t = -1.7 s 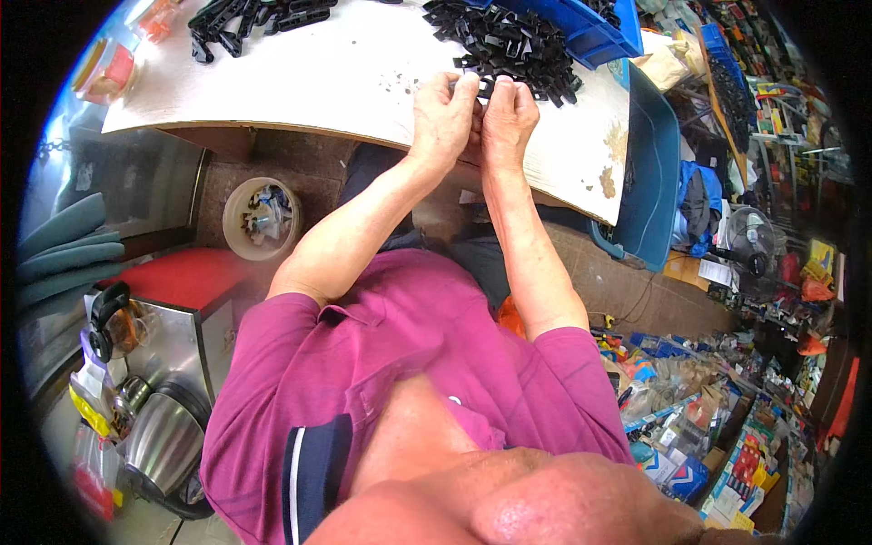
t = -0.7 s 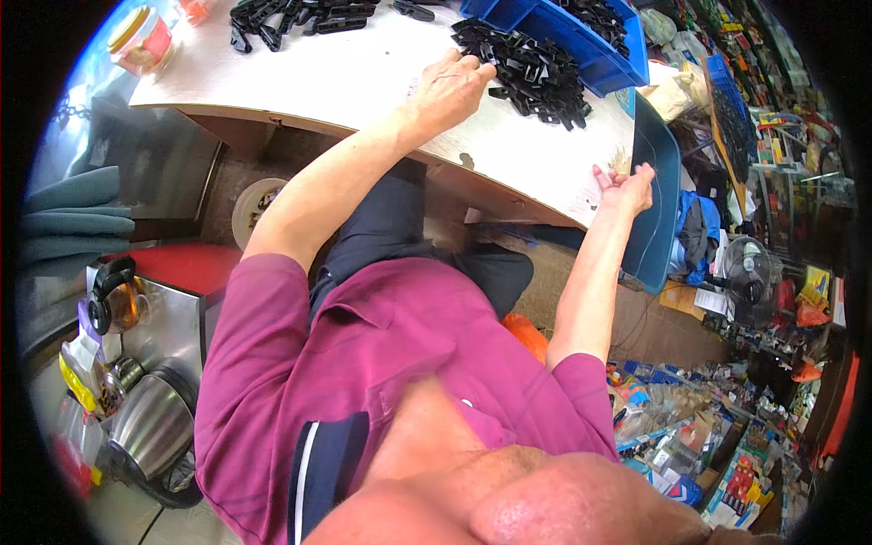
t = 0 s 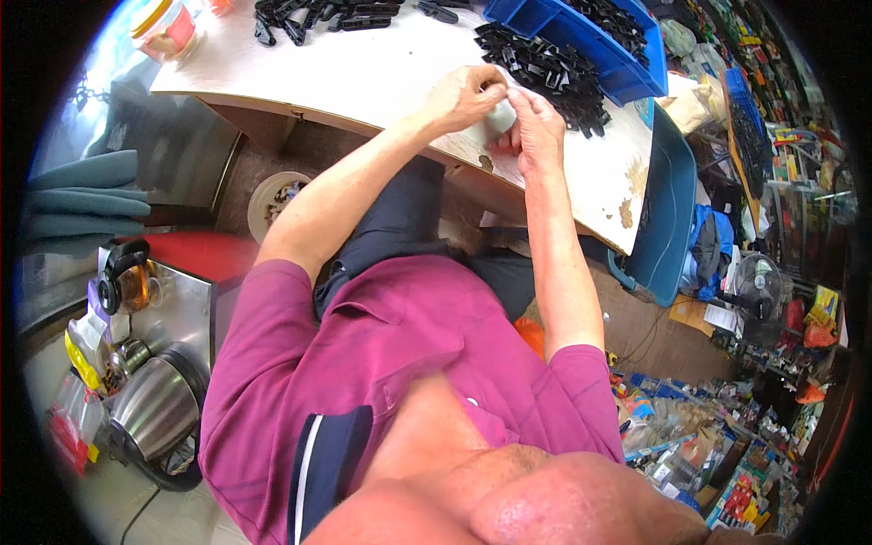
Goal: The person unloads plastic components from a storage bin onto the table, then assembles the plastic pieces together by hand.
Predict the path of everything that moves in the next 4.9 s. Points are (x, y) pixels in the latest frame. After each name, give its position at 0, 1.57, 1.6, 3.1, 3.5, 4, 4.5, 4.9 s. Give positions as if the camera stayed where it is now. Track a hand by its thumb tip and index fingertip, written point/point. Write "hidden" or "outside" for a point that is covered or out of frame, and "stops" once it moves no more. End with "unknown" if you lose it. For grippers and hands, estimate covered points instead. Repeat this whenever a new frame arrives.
long black plastic piece: (365, 23) (383, 39) (384, 39) (385, 44) (471, 94) (515, 112) stops
left hand: (502, 89)/(503, 90) (394, 44)/(381, 31) (395, 44)/(381, 30) (378, 52)/(370, 40) (470, 93)/(460, 85) (503, 95)/(498, 105) (516, 100)/(508, 102) (504, 98)/(498, 105)
right hand: (511, 94)/(508, 94) (534, 93)/(518, 112) (535, 93)/(518, 113) (539, 95)/(520, 112) (551, 101)/(528, 111) (547, 102)/(527, 114) (544, 104)/(527, 121) (541, 103)/(520, 120)

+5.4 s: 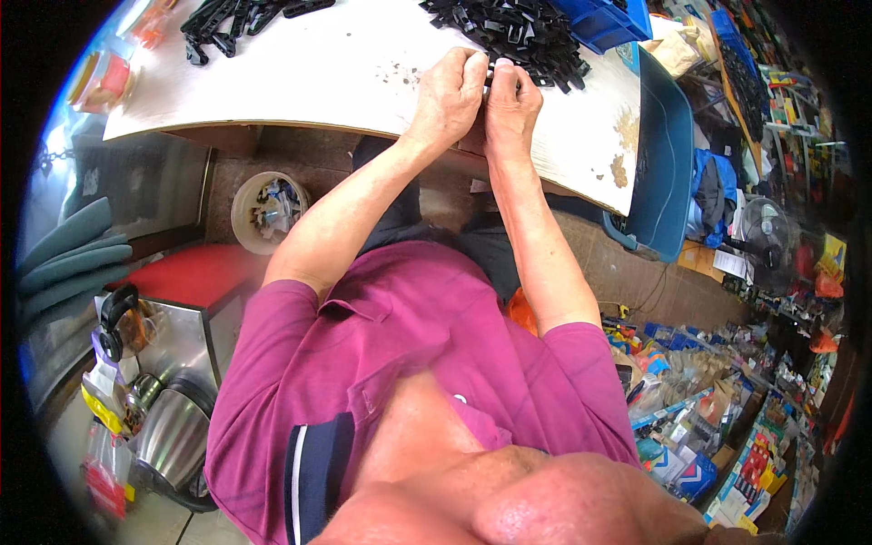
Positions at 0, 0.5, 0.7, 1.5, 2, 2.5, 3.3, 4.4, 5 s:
long black plastic piece: (489, 76) (508, 74) (562, 81) hidden hidden hidden hidden hidden hidden
long black plastic piece: outside outside outside outside outside outside (381, 57) (486, 76) (622, 100)
small black plastic clip: hidden hidden hidden (479, 70) (478, 67) (495, 70) (494, 73) (497, 77) hidden
left hand: (479, 57)/(478, 61) (444, 24)/(448, 15) (438, 24)/(444, 15) (477, 53)/(485, 53) (471, 50)/(485, 56) outside (386, 57)/(373, 43) (484, 69)/(484, 78) (454, 34)/(468, 27)
right hand: (503, 61)/(489, 85) (535, 67)/(514, 81) (585, 87)/(565, 93) (491, 60)/(482, 63) (491, 53)/(477, 73) (505, 56)/(494, 82) (503, 60)/(487, 76) (510, 67)/(499, 87) (638, 110)/(620, 103)

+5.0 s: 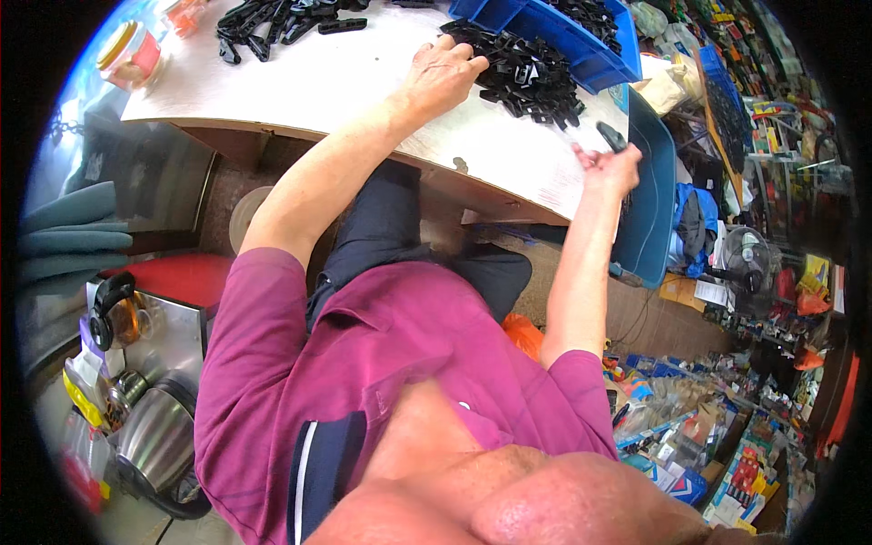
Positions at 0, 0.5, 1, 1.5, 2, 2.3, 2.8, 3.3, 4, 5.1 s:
long black plastic piece: hidden (412, 2) (412, 2) (412, 2) (412, 2) (416, 9) (424, 19) (436, 78) (497, 108) (612, 145)
small black plastic clip: hidden hidden (499, 93) (492, 106) (501, 107) (508, 106) (509, 108) (508, 106) (508, 111) hidden
left hand: (467, 69)/(480, 64) (481, 63)/(474, 52) (502, 105)/(498, 89) (499, 91)/(498, 97) (506, 90)/(498, 97) (419, 8)/(420, 5) (409, 28)/(415, 18) (429, 78)/(423, 73) (482, 93)/(483, 105) (459, 63)/(461, 50)
right hand: (626, 145)/(609, 140) (552, 107)/(544, 111) (509, 92)/(496, 100) (506, 92)/(494, 105) (509, 96)/(495, 105) (521, 102)/(501, 114) (517, 102)/(499, 111) (520, 103)/(499, 110) (519, 105)/(505, 119) (625, 143)/(609, 144)

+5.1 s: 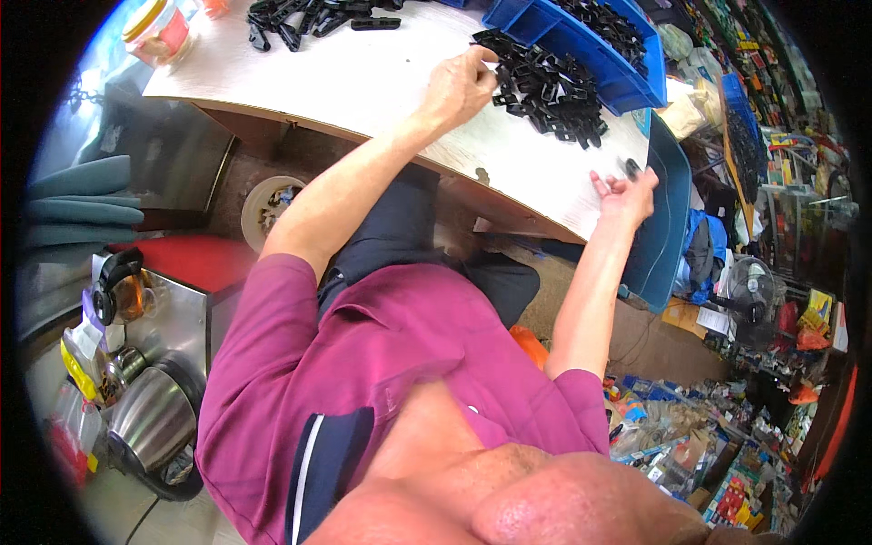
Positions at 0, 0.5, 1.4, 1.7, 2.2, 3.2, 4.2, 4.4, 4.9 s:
long black plastic piece: (376, 23) (376, 23) (390, 45) (385, 45) (437, 67) (533, 140) (542, 142) (544, 142) (639, 167)
left hand: (490, 73)/(493, 59) (535, 126)/(544, 106) (381, 34)/(376, 27) (379, 35)/(371, 29) (427, 78)/(421, 68) (524, 122)/(519, 130) (538, 130)/(530, 133) (543, 133)/(533, 134) (537, 141)/(534, 138)
right hand: (645, 168)/(629, 167) (544, 111)/(530, 129) (560, 124)/(538, 137) (559, 124)/(540, 146) (559, 126)/(540, 139) (558, 132)/(543, 146) (559, 135)/(545, 149) (558, 135)/(545, 147) (654, 183)/(638, 180)

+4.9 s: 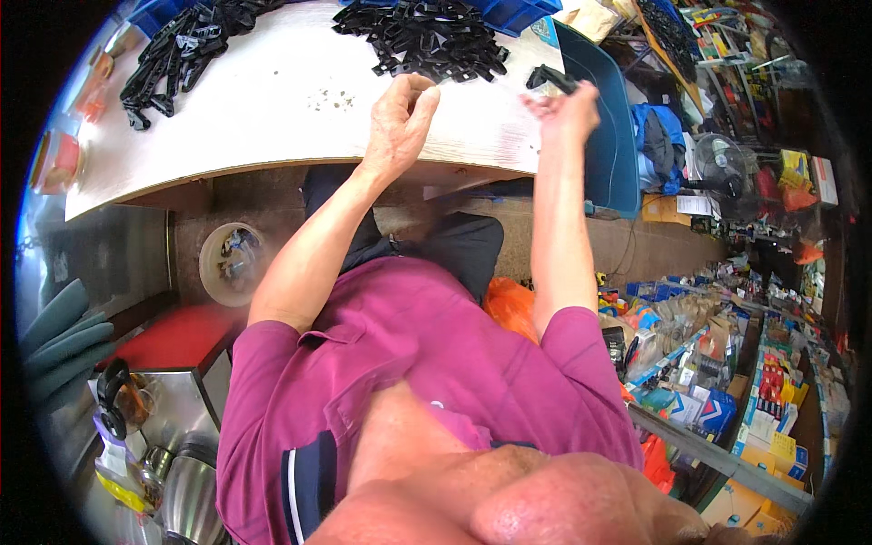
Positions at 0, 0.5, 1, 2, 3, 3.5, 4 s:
long black plastic piece: (535, 78) (539, 79) (568, 90) hidden hidden hidden hidden
long black plastic piece: hidden hidden hidden hidden (279, 82) (412, 92) (421, 93)
left hand: (436, 93)/(432, 91) (390, 69)/(387, 55) (386, 54)/(376, 54) (379, 60)/(370, 59) (275, 90)/(264, 80) (394, 86)/(394, 91) (413, 83)/(407, 79)
right hand: (580, 91)/(563, 94) (538, 70)/(542, 88) (579, 83)/(571, 100) (418, 74)/(412, 89) (429, 69)/(423, 92) (441, 73)/(431, 93) (433, 81)/(426, 102)

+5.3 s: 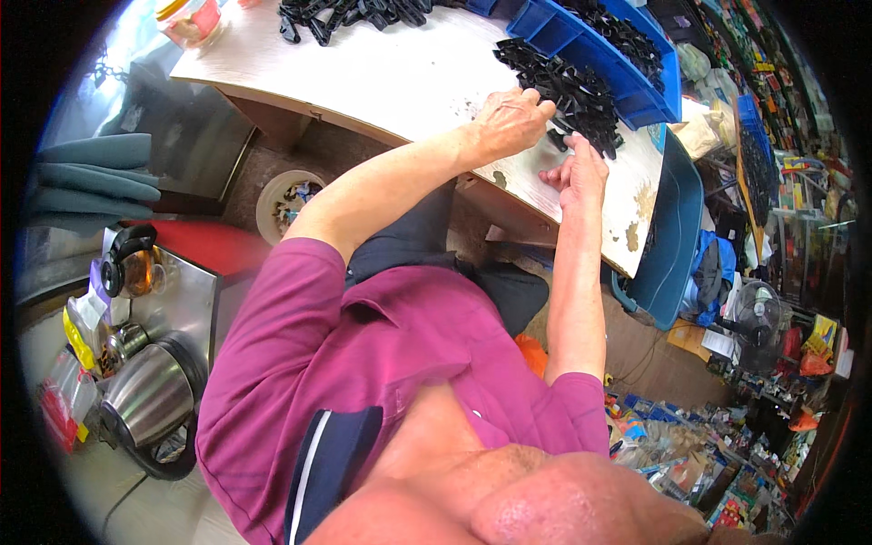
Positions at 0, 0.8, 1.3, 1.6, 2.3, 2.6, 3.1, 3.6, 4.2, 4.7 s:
long black plastic piece: hidden hidden hidden hidden hidden hidden hidden hidden (426, 56) (468, 74)
small black plastic clip: hidden (536, 120) (533, 138) (531, 148) (537, 120) (549, 135) (560, 145) stops
left hand: (537, 121)/(539, 114) (528, 113)/(533, 106) (537, 127)/(543, 111) (526, 121)/(535, 104) (533, 121)/(541, 108) (541, 139)/(553, 116) (410, 35)/(424, 10) (407, 52)/(426, 38) (408, 50)/(414, 35) (456, 84)/(452, 70)
right hand: (574, 134)/(562, 141) (547, 122)/(540, 128) (543, 119)/(539, 127) (551, 125)/(548, 130) (554, 131)/(543, 141) (559, 131)/(543, 147) (571, 145)/(552, 156) stops

